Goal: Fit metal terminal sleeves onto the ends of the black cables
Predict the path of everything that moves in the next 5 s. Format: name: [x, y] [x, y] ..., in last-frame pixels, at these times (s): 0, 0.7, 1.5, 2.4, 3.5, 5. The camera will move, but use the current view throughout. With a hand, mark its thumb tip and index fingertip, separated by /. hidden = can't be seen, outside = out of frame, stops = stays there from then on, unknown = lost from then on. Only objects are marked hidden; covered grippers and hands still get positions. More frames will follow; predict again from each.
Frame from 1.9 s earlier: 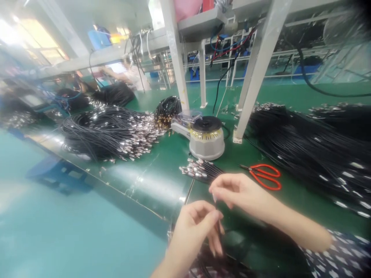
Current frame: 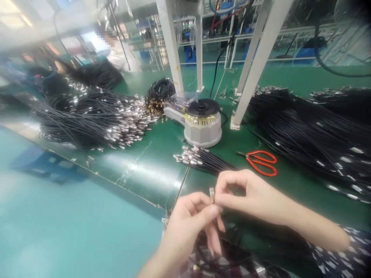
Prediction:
black cable with metal connector: [217, 220] [213, 223] [211, 224] [210, 224] hidden hidden
black cable with metal connector: hidden hidden hidden hidden [205, 170] [210, 212]
small piece of yellow tape: [213, 200] [211, 199] [207, 196] [208, 198] hidden hidden
left hand: [219, 206]/[216, 216] [211, 196]/[214, 214] [215, 206]/[206, 209] [215, 206]/[211, 213] [173, 212]/[172, 200] [209, 198]/[209, 206]
right hand: [216, 201]/[223, 206] [216, 198]/[222, 206] [211, 195]/[216, 202] [206, 197]/[211, 201] [211, 173]/[211, 175] [210, 117]/[210, 121]

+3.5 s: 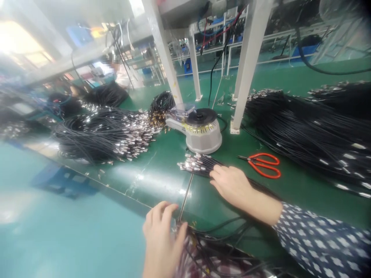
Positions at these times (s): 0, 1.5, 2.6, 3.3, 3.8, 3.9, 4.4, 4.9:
black cable with metal connector: [209, 176] [214, 217] [216, 222] [216, 224] [216, 225] [215, 225] [210, 224] [213, 226]
small piece of yellow tape: hidden [210, 129] [214, 203] [215, 203] [213, 202] [213, 202] [210, 203] [207, 204]
left hand: [180, 219]/[178, 208] [212, 204]/[214, 211] [218, 205]/[219, 217] [219, 206]/[220, 218] [215, 203]/[215, 218] [212, 202]/[216, 218] [209, 200]/[212, 214] [212, 207]/[211, 218]
right hand: [215, 178]/[215, 181] [209, 125]/[209, 129] [214, 204]/[225, 207] [217, 202]/[226, 207] [216, 202]/[225, 209] [215, 202]/[223, 209] [213, 202]/[218, 211] [207, 200]/[216, 211]

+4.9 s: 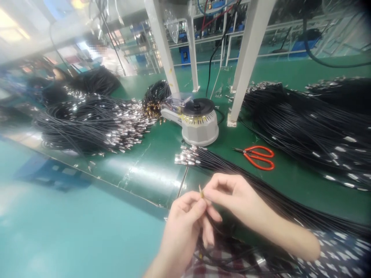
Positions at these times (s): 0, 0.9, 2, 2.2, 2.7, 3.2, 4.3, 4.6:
black cable with metal connector: [208, 216] [207, 217] [184, 228] hidden hidden hidden hidden hidden
black cable with metal connector: hidden hidden [213, 179] [210, 191] [220, 203] [216, 206] [212, 206] [213, 203]
left hand: [207, 198]/[206, 208] [208, 199]/[209, 206] [186, 217]/[175, 241] [186, 209]/[184, 211] [216, 190]/[221, 192] [217, 191]/[215, 197] [214, 191]/[210, 199] [215, 190]/[211, 196]
right hand: [202, 191]/[211, 202] [201, 197]/[208, 204] [218, 183]/[222, 188] [222, 199]/[229, 204] [227, 209]/[230, 218] [206, 152]/[208, 155] [198, 118]/[203, 115] [201, 120]/[205, 116]

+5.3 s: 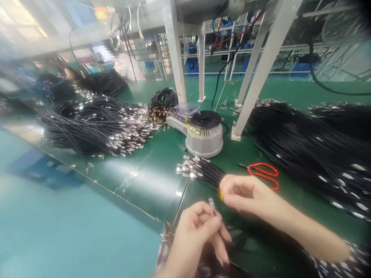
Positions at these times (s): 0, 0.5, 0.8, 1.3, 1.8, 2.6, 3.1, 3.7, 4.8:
black cable with metal connector: [221, 229] [227, 241] [227, 241] [228, 242] [229, 244] [220, 238] [219, 240] [218, 239] [211, 237]
small piece of yellow tape: [221, 195] [224, 216] [224, 216] [224, 216] [225, 218] [219, 214] [216, 213] [216, 209] hidden
left hand: [220, 215]/[215, 220] [226, 221]/[222, 230] [227, 221]/[223, 230] [230, 224]/[223, 232] [231, 225]/[226, 233] [215, 211]/[221, 225] [222, 221]/[213, 222] [218, 214]/[219, 225] [204, 212]/[207, 215]
right hand: [222, 199]/[231, 205] [226, 219]/[235, 224] [225, 217]/[234, 222] [227, 219]/[235, 222] [227, 217]/[236, 221] [232, 199]/[224, 204] [222, 212]/[226, 222] [216, 209]/[223, 221] [224, 192]/[224, 194]

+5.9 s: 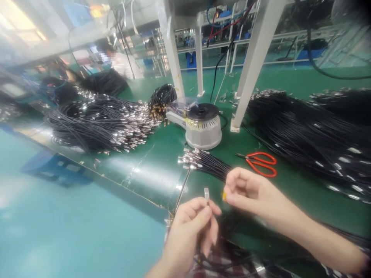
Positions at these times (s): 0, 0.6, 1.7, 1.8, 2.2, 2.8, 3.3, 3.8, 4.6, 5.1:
red-handled scissors: [259, 162] [261, 162] [299, 228] [301, 230] [306, 236] [316, 247] [313, 245] [313, 253] [262, 168] [262, 168]
black cable with metal connector: [210, 221] [210, 215] [232, 216] [234, 220] [238, 227] [243, 238] [242, 240] [243, 242] [215, 201] [196, 209]
small piece of yellow tape: [224, 196] hidden [280, 196] [281, 198] [286, 207] [294, 222] [292, 223] [293, 232] [245, 164] [223, 209]
left hand: [213, 205]/[218, 214] [211, 204]/[214, 199] [242, 215]/[252, 222] [246, 219]/[255, 228] [249, 229]/[256, 236] [253, 238]/[259, 247] [252, 240]/[260, 251] [250, 242]/[259, 249] [221, 197]/[223, 205] [219, 203]/[213, 208]
right hand: [224, 195]/[232, 190] [264, 162]/[260, 148] [288, 237]/[267, 196] unknown

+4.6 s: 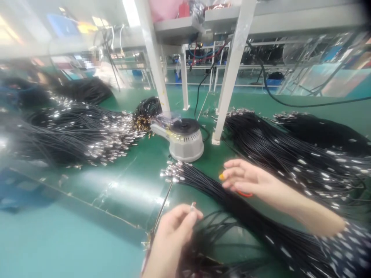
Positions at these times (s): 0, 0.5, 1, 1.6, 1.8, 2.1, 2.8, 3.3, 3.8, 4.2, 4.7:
black cable with metal connector: [194, 216] [175, 226] [169, 224] [179, 234] [182, 238] [184, 239] [185, 240] [181, 239] [180, 235] [180, 239] [180, 236]
small piece of yellow tape: [221, 177] [200, 223] [194, 217] [186, 209] [182, 216] [182, 216] [183, 218] [183, 215] [180, 216] [181, 217] [181, 211]
left hand: [199, 211]/[202, 220] [197, 217]/[193, 223] [186, 210]/[183, 215] [182, 218]/[181, 225] [185, 221]/[184, 234] [188, 223]/[186, 235] [189, 224]/[186, 232] [181, 215]/[186, 230] [180, 215]/[181, 228] [184, 219]/[182, 230] [184, 214]/[185, 223]
right hand: [232, 184]/[225, 168] [204, 213]/[198, 201] [189, 211]/[193, 215] [184, 213]/[191, 219] [179, 215]/[188, 221] [180, 215]/[189, 221] [181, 216]/[189, 222] [183, 211]/[186, 221] [182, 214]/[188, 224] [179, 213]/[189, 229] [182, 209]/[188, 221]

